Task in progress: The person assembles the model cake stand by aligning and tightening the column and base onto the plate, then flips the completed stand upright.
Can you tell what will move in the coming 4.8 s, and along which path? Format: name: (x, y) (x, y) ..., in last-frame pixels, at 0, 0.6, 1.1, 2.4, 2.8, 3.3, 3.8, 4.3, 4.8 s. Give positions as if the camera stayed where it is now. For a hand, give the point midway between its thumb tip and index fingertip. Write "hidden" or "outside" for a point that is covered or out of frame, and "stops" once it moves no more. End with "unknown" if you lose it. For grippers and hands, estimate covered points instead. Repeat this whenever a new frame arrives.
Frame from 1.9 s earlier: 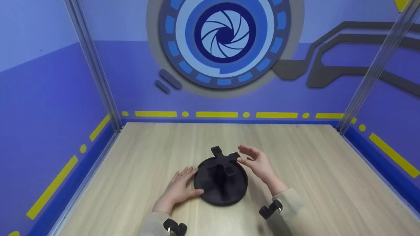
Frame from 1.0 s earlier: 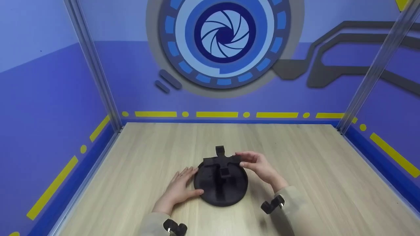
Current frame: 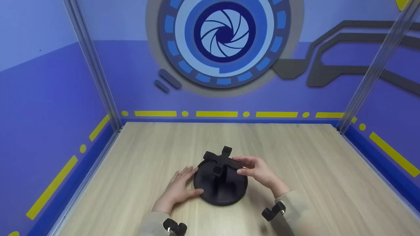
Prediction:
right hand: (237, 167) (234, 171) (230, 173) (237, 157) (238, 159) (237, 164) (236, 166) (235, 170) (233, 171)

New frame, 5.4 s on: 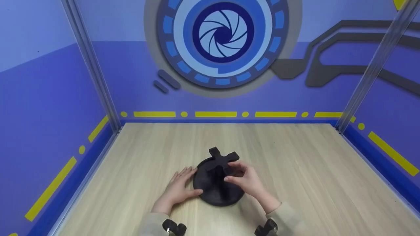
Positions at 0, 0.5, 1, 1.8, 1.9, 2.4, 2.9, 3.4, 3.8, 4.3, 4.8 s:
right hand: (229, 173) (234, 167) (240, 153) (238, 158) (238, 159) (238, 165) (235, 168) (234, 171) (232, 172) (229, 174) (234, 170)

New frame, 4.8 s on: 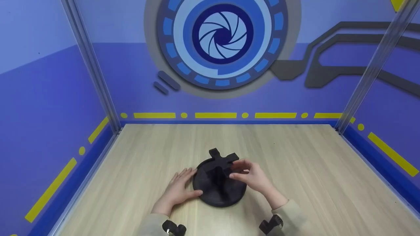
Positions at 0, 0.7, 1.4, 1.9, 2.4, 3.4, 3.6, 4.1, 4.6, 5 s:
right hand: (234, 171) (239, 155) (238, 159) (239, 163) (237, 166) (234, 171) (234, 172) (231, 173) stops

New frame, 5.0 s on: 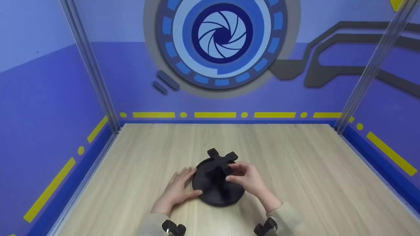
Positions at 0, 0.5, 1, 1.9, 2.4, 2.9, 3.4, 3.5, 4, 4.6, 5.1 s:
black round cake stand plate: (219, 184) (219, 184) (219, 184) (219, 184) (219, 184) (219, 183) (219, 183) (219, 183) (220, 177) (224, 171) (220, 162)
black cross-shaped base with column: (222, 162) (222, 161) (222, 162) (221, 162) (221, 162) (221, 162) (221, 162) (221, 162) (222, 156) (225, 143) (219, 138)
right hand: (230, 174) (229, 174) (228, 174) (244, 175) (244, 185) (243, 185) (243, 185) (242, 185) (244, 180) (249, 172) (248, 169)

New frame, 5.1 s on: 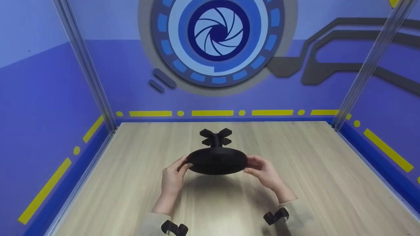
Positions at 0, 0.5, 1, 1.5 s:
right hand: (245, 168) (251, 162) (251, 158) (249, 161)

